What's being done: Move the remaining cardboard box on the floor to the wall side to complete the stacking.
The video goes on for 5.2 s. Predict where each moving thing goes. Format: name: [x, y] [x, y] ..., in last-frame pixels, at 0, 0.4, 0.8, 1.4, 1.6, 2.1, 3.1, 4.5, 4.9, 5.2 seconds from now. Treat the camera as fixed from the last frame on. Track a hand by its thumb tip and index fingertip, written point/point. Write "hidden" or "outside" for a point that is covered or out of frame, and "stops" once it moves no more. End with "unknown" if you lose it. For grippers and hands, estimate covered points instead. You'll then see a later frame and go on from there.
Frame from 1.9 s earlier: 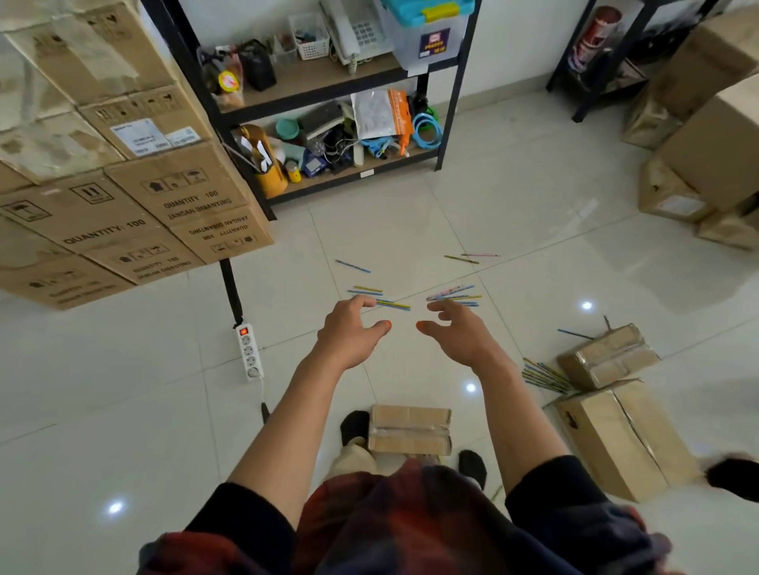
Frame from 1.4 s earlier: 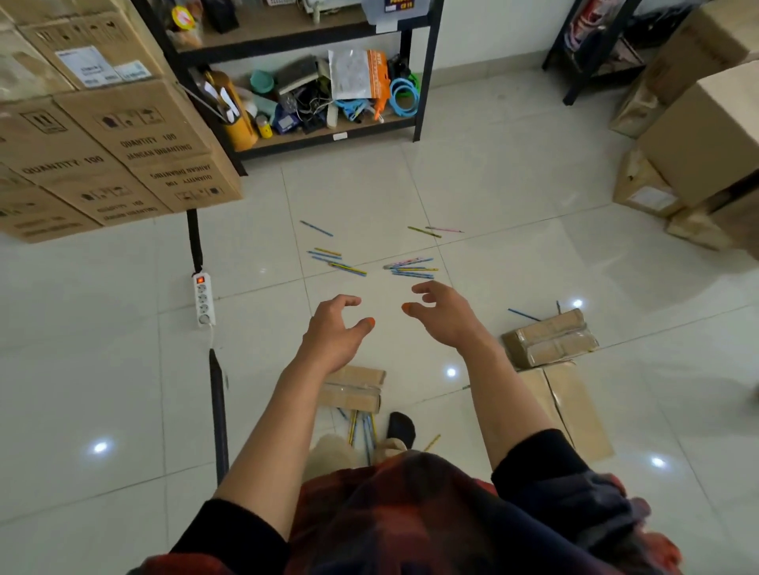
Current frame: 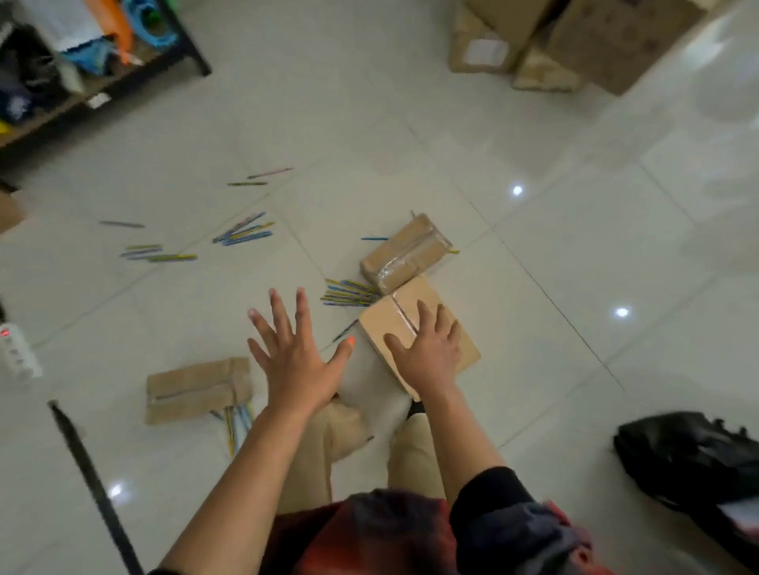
large cardboard box with dark center seam: [417, 334] [417, 334] [420, 338] [419, 338] [414, 337] [382, 316] [67, 174] outside outside outside
left hand: [350, 334]/[295, 285] [391, 323]/[361, 291] [405, 334]/[373, 316] [403, 330]/[366, 318] [397, 331]/[353, 325] [355, 308]/[312, 305] outside outside outside outside
right hand: [389, 333]/[424, 301] [407, 312]/[429, 292] [411, 298]/[431, 282] [407, 297]/[436, 286] [404, 298]/[427, 283] [379, 278]/[411, 258] [44, 110]/[100, 61] outside outside outside

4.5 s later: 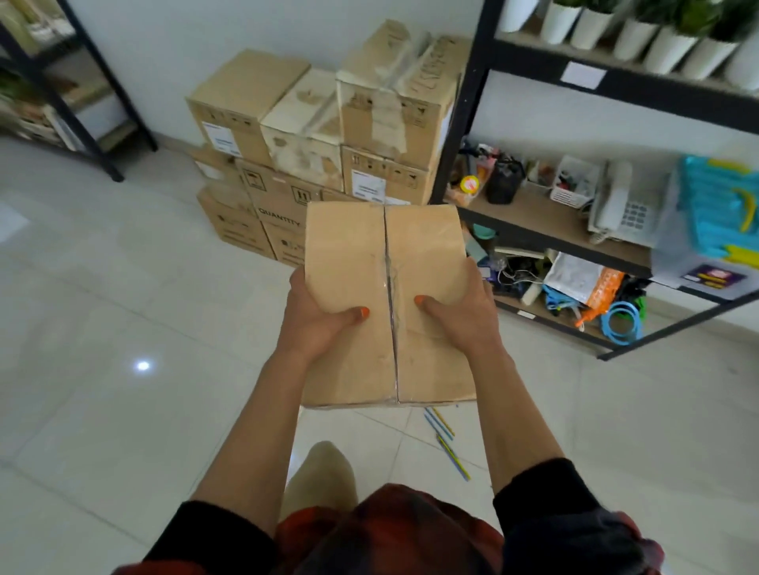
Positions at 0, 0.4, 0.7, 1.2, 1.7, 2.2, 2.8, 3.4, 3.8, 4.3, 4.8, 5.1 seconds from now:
large cardboard box with dark center seam: [388, 302] [346, 243] [314, 183] [268, 97] [284, 60] [326, 74] [328, 77] [334, 80] [327, 66] [333, 68] stops
smooth cardboard box with white label: [245, 101] [245, 101] [245, 101] [245, 101] [245, 101] [245, 101] [225, 70] [248, 95] [251, 100] [253, 93] [269, 110] [270, 113]
left hand: [366, 306]/[311, 262] [313, 225]/[258, 188] [283, 151]/[227, 126] [228, 48]/[181, 35] outside [283, 24]/[272, 4] [279, 19]/[271, 18] [260, 77]/[259, 93] [232, 108]/[248, 99] [212, 91]/[223, 98] [209, 93]/[204, 89] [205, 95]/[204, 89]
right hand: [420, 295]/[470, 255] [368, 220]/[419, 182] [332, 152]/[370, 117] [285, 64]/[315, 38] [292, 19]/[322, 8] [327, 45]/[350, 34] [328, 46]/[346, 42] [330, 50]/[342, 42] [275, 33]/[286, 28] [217, 46]/[222, 43] [222, 96]/[255, 92] [217, 94]/[254, 96]

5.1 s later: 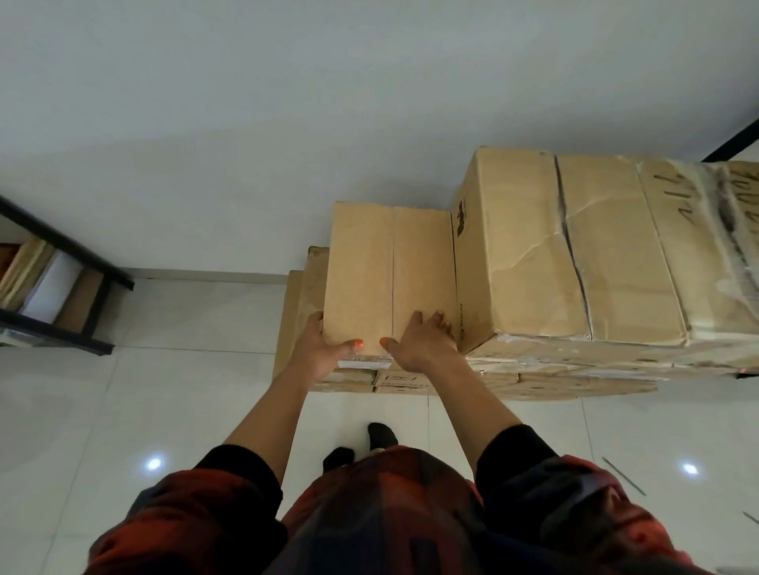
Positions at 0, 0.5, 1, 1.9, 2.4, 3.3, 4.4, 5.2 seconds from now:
smooth cardboard box with white label: [391, 279] [388, 281] [389, 284] [323, 281] [344, 289] [345, 291] [321, 277] [321, 277]
left hand: [362, 344]/[330, 314] [359, 337]/[325, 313] [350, 339]/[323, 314] [259, 328]/[242, 307] [274, 337]/[267, 308] [270, 334]/[251, 303] [414, 539]/[402, 485] outside
right hand: [385, 338]/[423, 307] [386, 335]/[415, 305] [388, 336]/[427, 300] [305, 319]/[341, 292] [333, 331]/[358, 303] [328, 340]/[360, 311] [444, 556]/[479, 519] outside

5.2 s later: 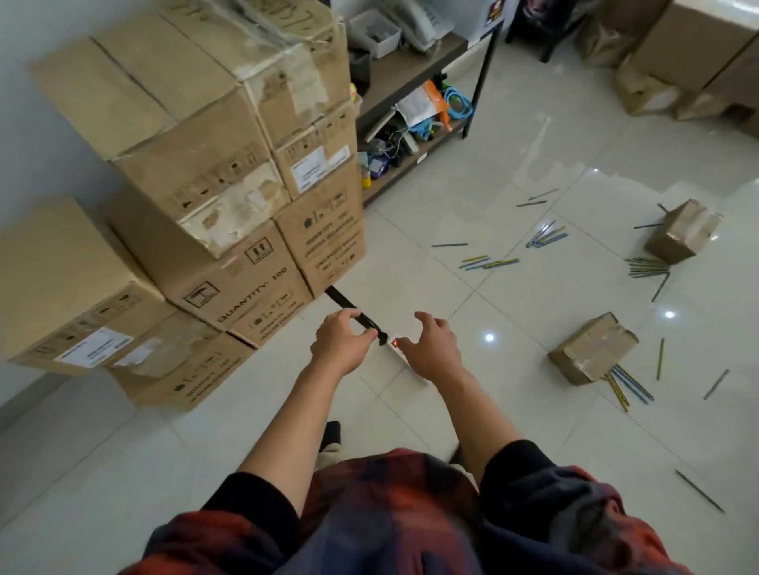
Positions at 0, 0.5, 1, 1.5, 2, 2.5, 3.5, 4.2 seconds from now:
narrow cardboard box with clear tape: [593, 349] [593, 349] [593, 349] [593, 349] [589, 349] [570, 314] [563, 274] [507, 227]
left hand: [373, 329]/[357, 312] [535, 346]/[509, 327] [591, 312]/[564, 300] [621, 312]/[601, 302] [574, 336]/[565, 328] [570, 308]/[562, 309] [586, 282]/[561, 274] [561, 227]/[504, 226]
right hand: [400, 337]/[419, 313] [562, 349]/[569, 333] [612, 316]/[612, 306] [626, 318]/[625, 313] [595, 338]/[611, 336] [589, 310]/[602, 309] [591, 279]/[604, 260] [558, 219]/[553, 177]

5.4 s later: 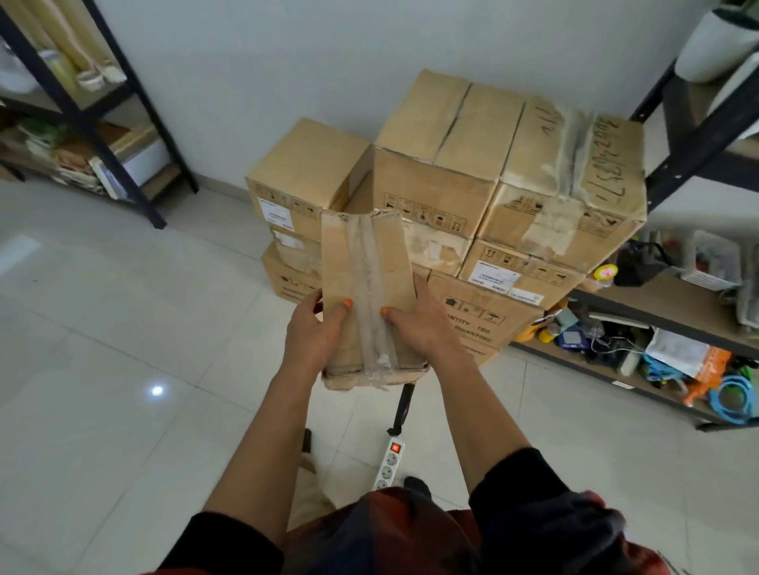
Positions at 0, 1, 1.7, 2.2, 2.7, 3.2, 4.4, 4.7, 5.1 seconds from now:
narrow cardboard box with clear tape: [370, 296] [297, 172] [333, 169] [343, 173] [355, 183] [361, 195] [363, 193] [364, 193] [368, 187]
left hand: [346, 296]/[333, 288] [231, 147]/[272, 167] [287, 168]/[292, 167] [276, 195]/[276, 175] [276, 197]/[276, 177] [284, 204]/[284, 181] [299, 216]/[315, 196] stops
right hand: [384, 307]/[404, 273] [253, 170]/[324, 159] [291, 165]/[342, 153] [303, 171]/[349, 156] [320, 178]/[357, 173] [334, 190]/[362, 186] [342, 225]/[343, 200] stops

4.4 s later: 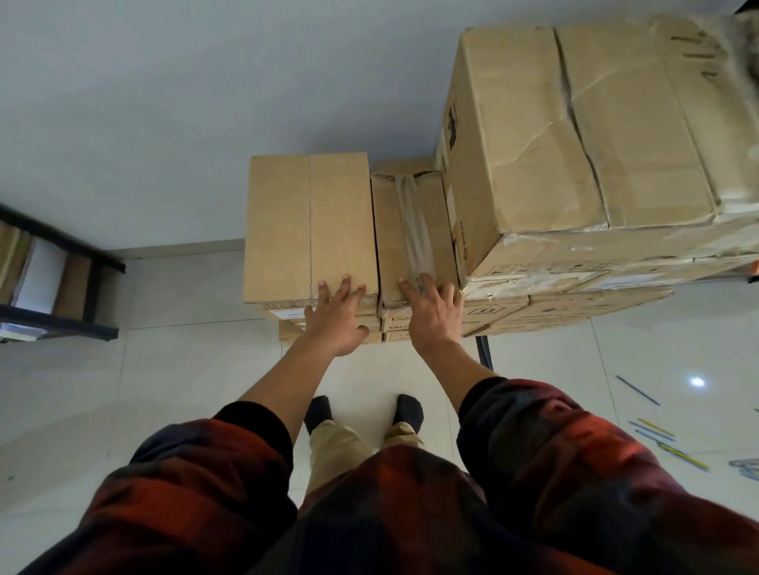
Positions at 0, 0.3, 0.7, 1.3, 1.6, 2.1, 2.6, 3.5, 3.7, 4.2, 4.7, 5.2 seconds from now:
left hand: [364, 328]/[362, 283] [363, 329]/[362, 284] [364, 327]/[361, 283] [384, 352]/[374, 319] [405, 437]/[398, 402] outside/[482, 541] outside outside outside outside outside outside
right hand: [427, 314]/[405, 274] [427, 310]/[405, 271] [424, 304]/[403, 265] [424, 352]/[433, 331] [444, 427]/[460, 405] outside/[560, 553] outside outside outside outside outside outside

